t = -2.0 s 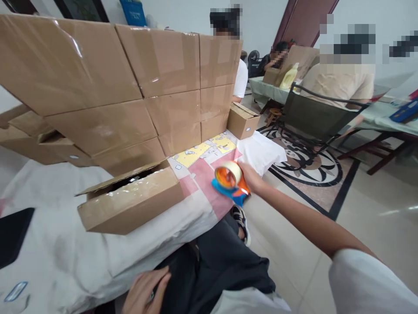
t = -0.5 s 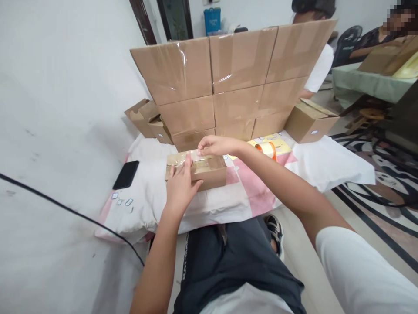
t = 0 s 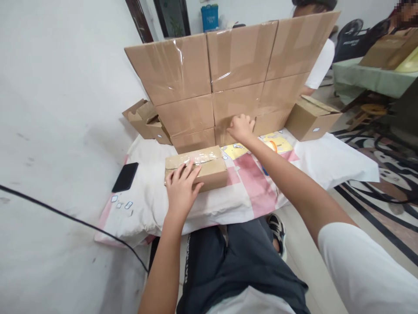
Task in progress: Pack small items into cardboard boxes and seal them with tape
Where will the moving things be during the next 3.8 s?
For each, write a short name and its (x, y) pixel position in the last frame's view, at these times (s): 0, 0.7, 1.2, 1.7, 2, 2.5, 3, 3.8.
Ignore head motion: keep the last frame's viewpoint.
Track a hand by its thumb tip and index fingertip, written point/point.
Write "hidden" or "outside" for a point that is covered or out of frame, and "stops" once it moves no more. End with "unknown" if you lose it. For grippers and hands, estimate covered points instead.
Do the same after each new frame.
small cardboard box: (197, 169) (198, 167) (203, 166) (206, 164) stops
small white label sticker: hidden hidden (232, 169) (235, 166) (228, 169) (230, 175) stops
left hand: (200, 181)/(201, 166) (201, 180)/(200, 167) (202, 179)/(200, 166) (202, 178)/(200, 165) (202, 179)/(201, 165) (196, 176)/(197, 165) (196, 174)/(194, 165) (196, 174)/(190, 165)
right hand: (229, 132)/(231, 129) (227, 156)/(226, 156) (231, 171)/(230, 168) (233, 171)/(235, 170) (231, 169)/(229, 172) (233, 178)/(232, 180) (228, 177)/(230, 180) (229, 172)/(230, 176)

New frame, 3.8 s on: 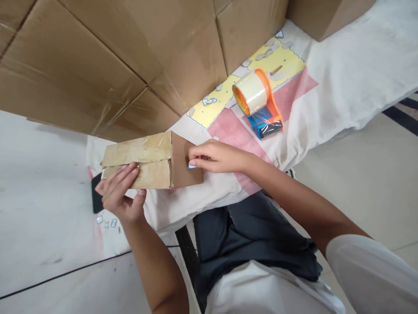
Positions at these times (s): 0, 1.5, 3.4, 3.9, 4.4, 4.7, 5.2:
small cardboard box: (152, 161) (152, 161) (124, 185) (127, 176) (126, 168) (125, 168) (127, 171)
small white label sticker: (192, 166) (186, 167) hidden (177, 179) hidden hidden hidden
left hand: (143, 187)/(138, 171) (143, 186)/(139, 170) (166, 199)/(155, 181) (167, 194)/(152, 181) (166, 189)/(156, 178) (166, 191)/(152, 180) (171, 190)/(141, 186)
right hand: (191, 164)/(197, 168) (189, 168)/(191, 169) (166, 196)/(178, 189) (173, 182)/(172, 158) (170, 178)/(174, 159) (170, 177)/(174, 159) (173, 180)/(174, 158)

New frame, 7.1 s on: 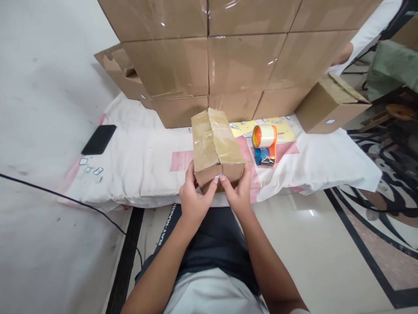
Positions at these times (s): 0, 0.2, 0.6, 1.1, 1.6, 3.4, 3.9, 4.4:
small cardboard box: (216, 148) (213, 147) (212, 145) (210, 141) (206, 142) (207, 143) (357, 114) (353, 139)
left hand: (217, 179)/(198, 162) (213, 179)/(193, 161) (214, 177)/(194, 160) (213, 175)/(195, 161) (215, 179)/(192, 158) (195, 181)/(193, 166) unknown
right hand: (222, 176)/(235, 158) (218, 177)/(231, 160) (219, 178)/(232, 163) (219, 175)/(231, 164) (217, 178)/(239, 157) (200, 180)/(242, 161) (335, 181)/(400, 156) (332, 163)/(382, 159)

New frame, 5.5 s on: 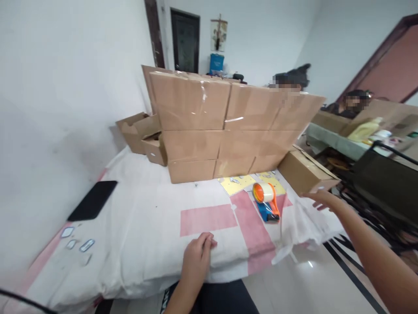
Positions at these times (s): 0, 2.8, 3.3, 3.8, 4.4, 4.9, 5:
small cardboard box: (155, 148) (155, 148) (155, 148) (155, 148) (181, 199) stops
blue plastic packet: hidden hidden hidden (182, 169) (205, 192) (207, 192) (209, 188)
right hand: (298, 189)/(305, 192) (232, 195)/(233, 184) (239, 193)/(240, 182) (238, 193)/(237, 186) (230, 194)/(226, 189) (238, 222)/(236, 183) (237, 226)/(236, 184)

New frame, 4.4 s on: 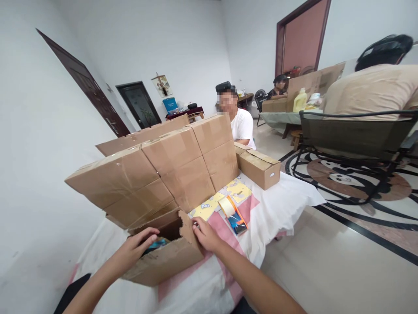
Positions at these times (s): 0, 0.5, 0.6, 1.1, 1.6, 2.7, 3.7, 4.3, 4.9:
small cardboard box: (165, 251) (164, 254) (162, 253) (164, 250) (168, 244) (163, 245) (165, 242) (169, 247) (174, 255)
blue plastic packet: (155, 244) (157, 243) (158, 239) (158, 248) (163, 240) (172, 232) (163, 239) hidden hidden
left hand: (159, 237)/(161, 236) (153, 234)/(156, 236) (146, 230)/(148, 231) (148, 231)/(145, 236) (144, 243)/(147, 240) (166, 235)/(169, 235) (131, 257)/(144, 252) (141, 257)/(129, 245) (170, 268)/(166, 246)
right hand: (194, 226)/(190, 223) (193, 257)/(191, 215) (193, 262)/(190, 216) (191, 271)/(189, 219) (188, 262)/(190, 218) (187, 257)/(189, 216) (187, 252)/(183, 232) (192, 253)/(192, 214) (192, 241)/(189, 229)

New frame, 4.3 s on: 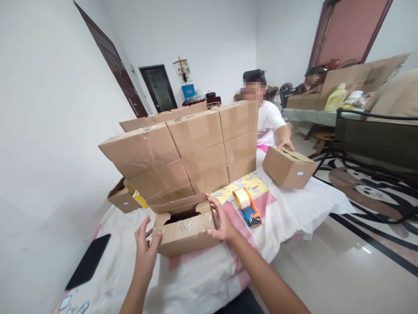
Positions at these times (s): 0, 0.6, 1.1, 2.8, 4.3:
orange and blue tape dispenser: (247, 207) (247, 207) (243, 200) (241, 223) (241, 223)
small cardboard box: (185, 226) (190, 235) (191, 239) (193, 252) (193, 252)
left hand: (159, 229)/(147, 217) (185, 245)/(182, 225) (187, 240)/(183, 223) (250, 248)/(242, 227) (254, 278)/(244, 258)
right hand: (208, 236)/(210, 199) (209, 224)/(205, 213) (235, 203)/(242, 183) unknown

